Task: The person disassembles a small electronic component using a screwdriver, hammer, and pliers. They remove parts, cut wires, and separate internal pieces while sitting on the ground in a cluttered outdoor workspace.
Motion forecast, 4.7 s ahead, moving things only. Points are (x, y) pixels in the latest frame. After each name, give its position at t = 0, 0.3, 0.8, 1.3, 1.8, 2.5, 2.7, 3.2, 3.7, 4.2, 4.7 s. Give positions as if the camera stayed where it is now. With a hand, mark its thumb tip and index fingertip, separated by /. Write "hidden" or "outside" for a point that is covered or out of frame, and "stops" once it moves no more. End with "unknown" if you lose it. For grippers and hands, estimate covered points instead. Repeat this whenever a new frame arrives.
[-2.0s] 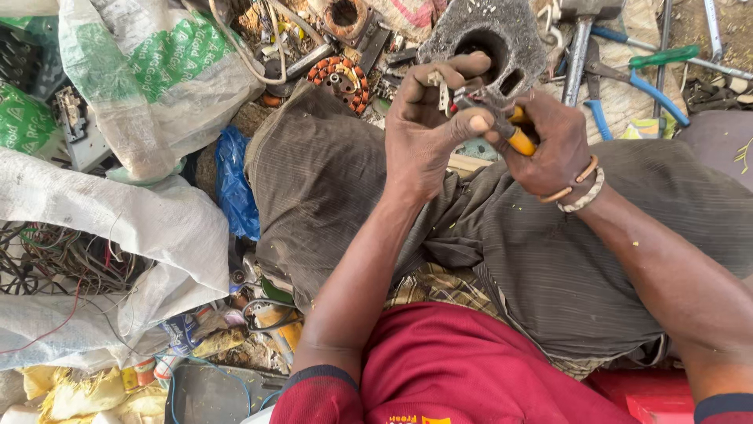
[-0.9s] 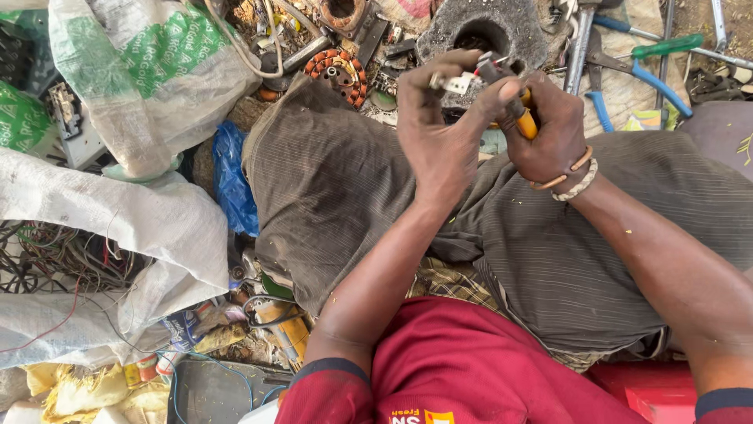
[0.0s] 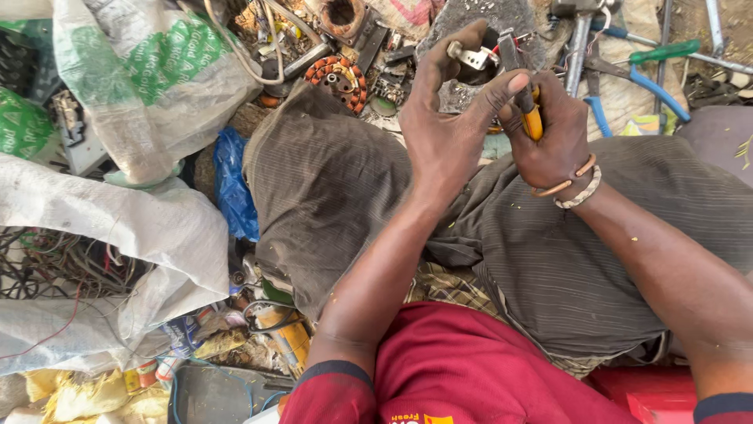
yellow-handled pliers: (526, 104) (524, 114) (521, 100) (523, 95) (515, 109) (518, 124) (535, 100) (547, 108) (530, 129) (519, 142) (546, 116)
small red and white electronic component with wire: (480, 57) (479, 62) (449, 62) (441, 67) (445, 69) (463, 76) (459, 83) (461, 94) (452, 115) (444, 136) (462, 127)
left hand: (518, 88)/(471, 39) (507, 107)/(483, 14) (465, 68)/(454, 30) (454, 77)/(444, 49) (469, 78)/(440, 33) (476, 105)/(458, 38) (407, 64)/(463, 81) (451, 101)/(484, 103) (461, 132)/(479, 108) (459, 164)/(468, 136) (464, 154)/(466, 113)
right hand: (493, 106)/(516, 96) (490, 127)/(515, 115) (500, 97)/(515, 47) (503, 94)/(514, 49) (493, 109)/(508, 79) (494, 132)/(497, 130) (534, 104)/(542, 74) (546, 118)/(554, 78) (508, 139)/(516, 108) (510, 168)/(497, 136) (542, 114)/(516, 83)

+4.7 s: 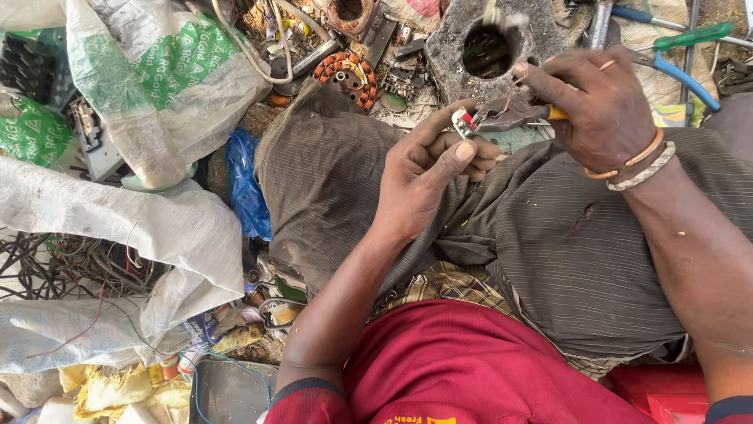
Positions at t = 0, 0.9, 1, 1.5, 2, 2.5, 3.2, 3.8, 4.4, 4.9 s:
yellow-handled pliers: (553, 106) (514, 138) (513, 144) (501, 171) (502, 182) (496, 159) (494, 120) (496, 125) (476, 128) (471, 178)
small red and white electronic component with wire: (465, 121) (443, 106) (445, 109) (452, 118) (474, 120) (457, 90) (466, 45) (462, 53) (429, 74) (413, 62)
left hand: (466, 149)/(469, 106) (422, 129)/(452, 95) (427, 130)/(454, 97) (435, 138)/(456, 107) (416, 148)/(435, 130) (441, 105)/(444, 84) (340, 87)/(337, 64) (450, 85)/(454, 35) (404, 87)/(423, 67) (395, 73)/(396, 45)
right hand: (548, 104)/(520, 73) (492, 144)/(508, 123) (492, 154)/(502, 132) (487, 183)/(486, 202) (512, 198)/(490, 229) (503, 158)/(483, 197) (494, 125)/(475, 154) (502, 134)/(477, 169) (488, 138)/(462, 142) (459, 179)/(468, 177)

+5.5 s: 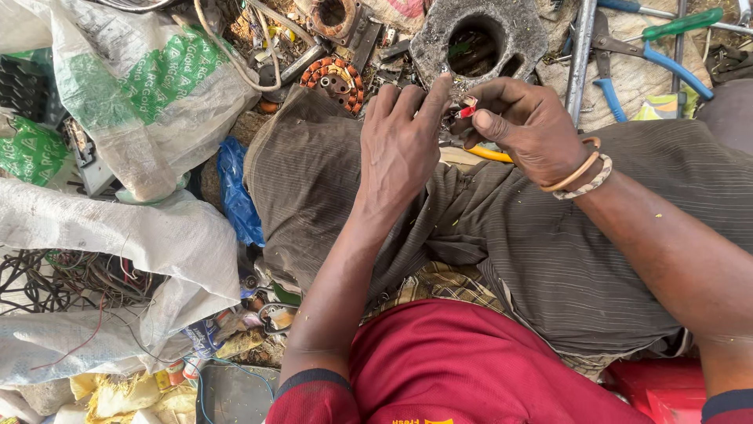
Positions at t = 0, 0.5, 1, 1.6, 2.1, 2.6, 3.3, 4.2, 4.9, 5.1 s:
yellow-handled pliers: (482, 151) (482, 151) (482, 151) (482, 151) (480, 139) (480, 137) (479, 134) (465, 126) (475, 129) (480, 128)
small red and white electronic component with wire: (465, 112) (477, 116) (478, 121) (460, 113) (433, 90) (446, 102) (427, 97) (399, 99) (408, 98) (409, 96)
left hand: (440, 114)/(445, 74) (438, 121)/(459, 78) (450, 111)/(453, 81) (440, 103)/(427, 97) (396, 97)/(416, 109) (409, 109)/(425, 110) (390, 103)/(406, 110) (391, 132)/(385, 115) (387, 129)/(391, 119) (388, 130)/(390, 119)
right hand: (480, 119)/(465, 101) (474, 132)/(464, 124) (475, 144)/(473, 119) (473, 132)/(472, 109) (501, 150)/(493, 132) (467, 146)/(482, 146) (486, 148)/(501, 147) (482, 137)/(503, 135) (475, 154)/(451, 108) (474, 150)/(454, 99)

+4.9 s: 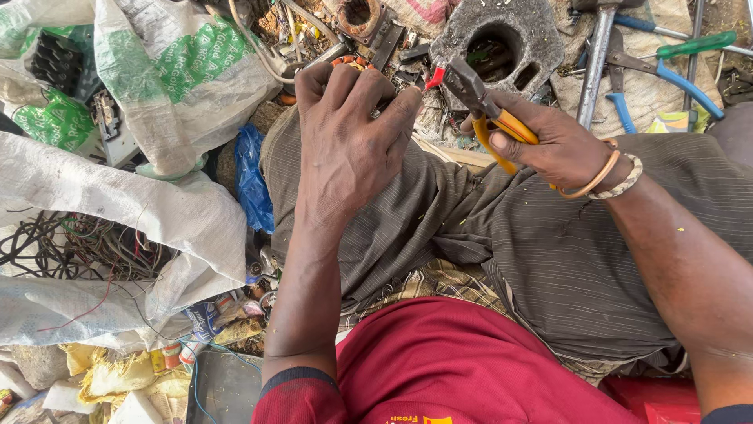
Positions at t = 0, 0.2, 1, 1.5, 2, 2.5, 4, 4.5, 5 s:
yellow-handled pliers: (494, 118) (499, 118) (509, 121) (517, 123) (530, 125) (567, 95) (539, 106) (729, 41) (554, 125)
small red and white electronic component with wire: (434, 79) (433, 83) (443, 91) (454, 92) (474, 89) (518, 49) (476, 54) (382, 129) (477, 115)
left hand: (412, 108)/(417, 97) (412, 110)/(415, 100) (433, 76)/(433, 109) (438, 88)/(446, 101) (459, 91)/(468, 111) (495, 96)/(497, 97) (428, 82)/(453, 107) (365, 150)/(380, 161) (440, 129)/(458, 147)
right hand: (491, 144)/(471, 101) (490, 141)/(474, 93) (492, 138)/(497, 99) (498, 134)/(509, 99) (510, 126)/(527, 93) (540, 99)/(560, 79) (524, 113)/(525, 66) (609, 104)/(617, 73) (558, 129)/(544, 91)

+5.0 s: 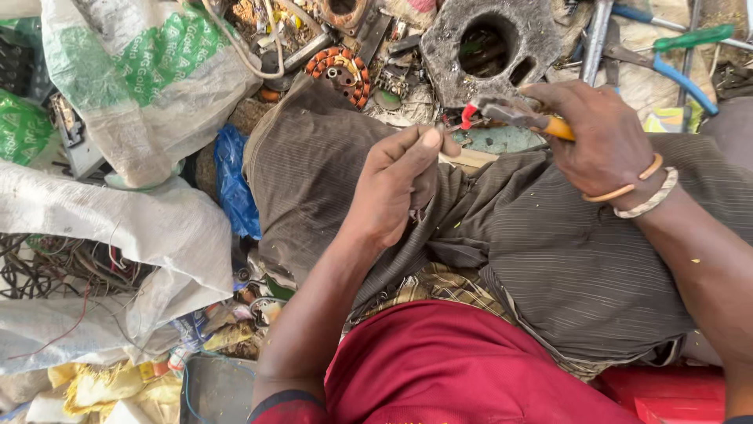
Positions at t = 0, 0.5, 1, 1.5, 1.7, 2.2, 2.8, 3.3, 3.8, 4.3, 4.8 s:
yellow-handled pliers: (546, 122) (564, 116) (566, 114) (563, 114) (573, 106) (550, 147) (542, 128) (537, 115) (493, 131) (486, 139) (486, 139)
blue-handled metal snips: (639, 66) (639, 66) (639, 66) (639, 66) (639, 66) (639, 66) (639, 66) (639, 66) (639, 66) (639, 66) (686, 66)
small red and white electronic component with wire: (468, 115) (468, 112) (475, 114) (477, 124) (487, 131) (486, 210) (276, 271) (473, 74) outside (451, 0) (451, 1)
left hand: (429, 131)/(448, 149) (432, 129)/(452, 146) (438, 132)/(455, 151) (439, 131)/(449, 161) (446, 147)/(453, 179) (431, 244)/(427, 284) (333, 309)/(340, 320) (444, 160)/(446, 132) (419, 68)/(421, 54) (428, 64)/(428, 45) (425, 75)/(426, 53)
right hand: (550, 126)/(536, 87) (556, 126)/(540, 77) (555, 117)/(543, 77) (553, 125)/(569, 90) (572, 110)/(583, 78) (548, 137)/(565, 115) (581, 125)/(589, 108) (526, 128)/(534, 129) (483, 152)/(484, 137) (649, 88)/(688, 72) (724, 88)/(733, 84)

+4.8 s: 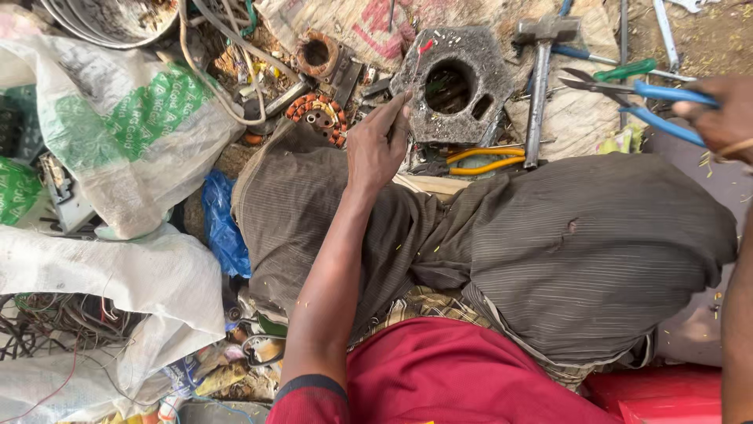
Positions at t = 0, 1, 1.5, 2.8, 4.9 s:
blue-handled metal snips: (635, 97) (515, 162) (506, 160) (472, 184) (507, 95)
small red and white electronic component with wire: (425, 47) (484, 95) (482, 105) (425, 139) hidden
left hand: (406, 112)/(406, 93) (435, 154)/(437, 135) (435, 162)/(436, 142) (402, 116)/(426, 113) (106, 23)/(87, 8)
right hand: (669, 109)/(676, 105) (498, 179)/(496, 126) (494, 178)/(492, 126) (471, 202)/(455, 173) (535, 108)/(520, 91)

